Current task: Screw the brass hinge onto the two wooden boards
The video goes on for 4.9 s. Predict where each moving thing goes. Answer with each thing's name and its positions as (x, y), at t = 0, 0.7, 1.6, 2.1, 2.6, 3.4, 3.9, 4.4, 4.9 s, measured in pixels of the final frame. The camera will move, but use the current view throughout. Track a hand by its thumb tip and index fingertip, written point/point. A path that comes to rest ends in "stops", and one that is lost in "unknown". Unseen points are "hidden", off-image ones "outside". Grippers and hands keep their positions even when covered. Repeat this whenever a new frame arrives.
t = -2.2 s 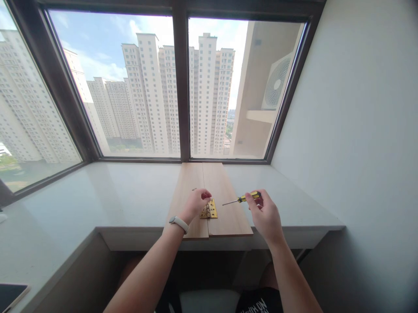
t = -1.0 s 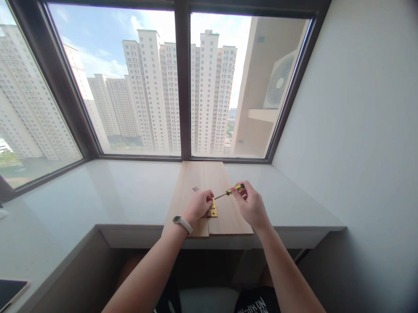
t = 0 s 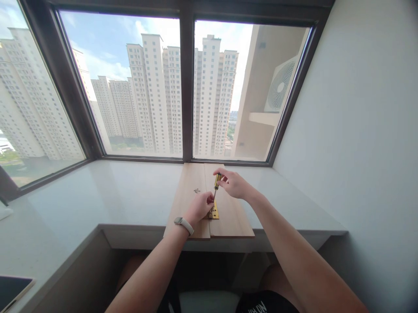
left hand: (213, 204)/(214, 203) (218, 190)/(219, 187) (218, 190)/(221, 185) (220, 191)/(220, 187) (222, 191)/(219, 185) (221, 193)/(221, 186) (221, 190)/(219, 189) (218, 190)/(220, 188) (221, 188)/(219, 187)
right hand: (220, 182)/(214, 176) (215, 180)/(216, 176) (221, 179)/(215, 179) (214, 180)/(217, 178) (216, 178)/(220, 181) (219, 179)/(219, 182) (214, 175)/(225, 183) (220, 179)/(221, 181) (215, 177)/(224, 184)

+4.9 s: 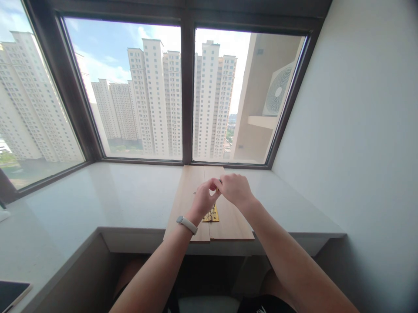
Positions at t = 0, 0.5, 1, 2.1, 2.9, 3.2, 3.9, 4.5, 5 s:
left hand: (220, 191)/(219, 189) (218, 192)/(220, 184) (221, 191)/(218, 189) (213, 207)/(213, 209) (223, 198)/(223, 191) (226, 194)/(226, 191) (228, 196)/(226, 191) (227, 198)/(228, 190) (229, 197)/(225, 193)
right hand: (215, 179)/(224, 187) (220, 183)/(221, 184) (215, 179)/(223, 187) (217, 186)/(213, 186) (224, 181)/(231, 186) (222, 183)/(227, 184) (224, 180)/(231, 188) (229, 185)/(231, 187) (226, 180)/(232, 189)

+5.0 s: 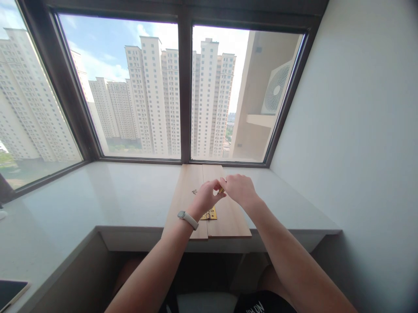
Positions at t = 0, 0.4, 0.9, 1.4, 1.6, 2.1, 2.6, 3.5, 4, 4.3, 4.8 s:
left hand: (226, 195)/(222, 191) (222, 192)/(223, 191) (222, 194)/(221, 187) (222, 192)/(221, 191) (220, 192)/(221, 191) (223, 197)/(221, 192) (221, 193)/(221, 191) (196, 201)/(199, 202) (194, 200)/(197, 201) (197, 202)/(199, 203) (201, 205)/(201, 204)
right hand: (223, 178)/(229, 187) (222, 185)/(223, 186) (222, 180)/(227, 185) (219, 183)/(223, 183) (222, 185)/(222, 186) (223, 183)/(227, 185) (220, 182)/(228, 186) (221, 181)/(224, 186) (224, 184)/(221, 182) (222, 183)/(222, 183) (219, 183)/(219, 180)

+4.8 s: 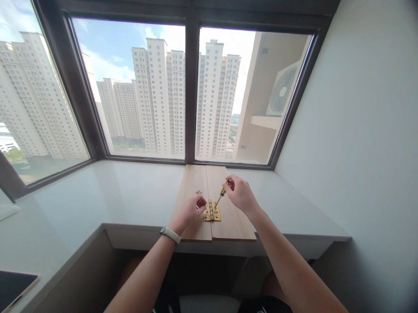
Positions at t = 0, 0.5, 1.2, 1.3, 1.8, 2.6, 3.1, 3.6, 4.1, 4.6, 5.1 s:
yellow and black screwdriver: (223, 192) (225, 188) (233, 225) (233, 225) (233, 225) (223, 194) (213, 192) (211, 191) (209, 189) stops
right hand: (225, 184)/(225, 182) (226, 190)/(222, 186) (211, 219)/(210, 219) (211, 219)/(210, 220) (212, 219)/(211, 221) (229, 173)/(226, 186) (216, 173)/(217, 185) (210, 176)/(213, 185) (205, 180)/(212, 183) (203, 172)/(204, 185) (209, 180)/(202, 182)

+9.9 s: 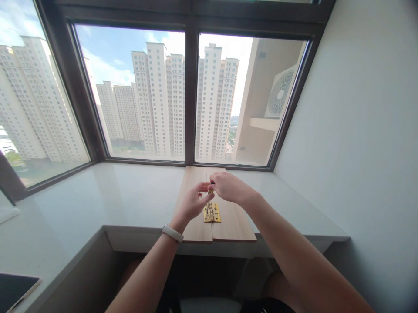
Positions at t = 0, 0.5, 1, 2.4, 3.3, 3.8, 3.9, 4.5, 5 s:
left hand: (214, 194)/(213, 185) (216, 194)/(213, 192) (211, 194)/(214, 191) (211, 195)/(212, 189) (211, 195)/(211, 194) stops
right hand: (212, 187)/(215, 190) (206, 182)/(215, 189) (210, 187)/(210, 189) (208, 188)/(211, 191) (204, 188)/(209, 186) (207, 189)/(212, 191) (204, 189)/(211, 190) (202, 186)/(214, 191) (210, 191)/(211, 192)

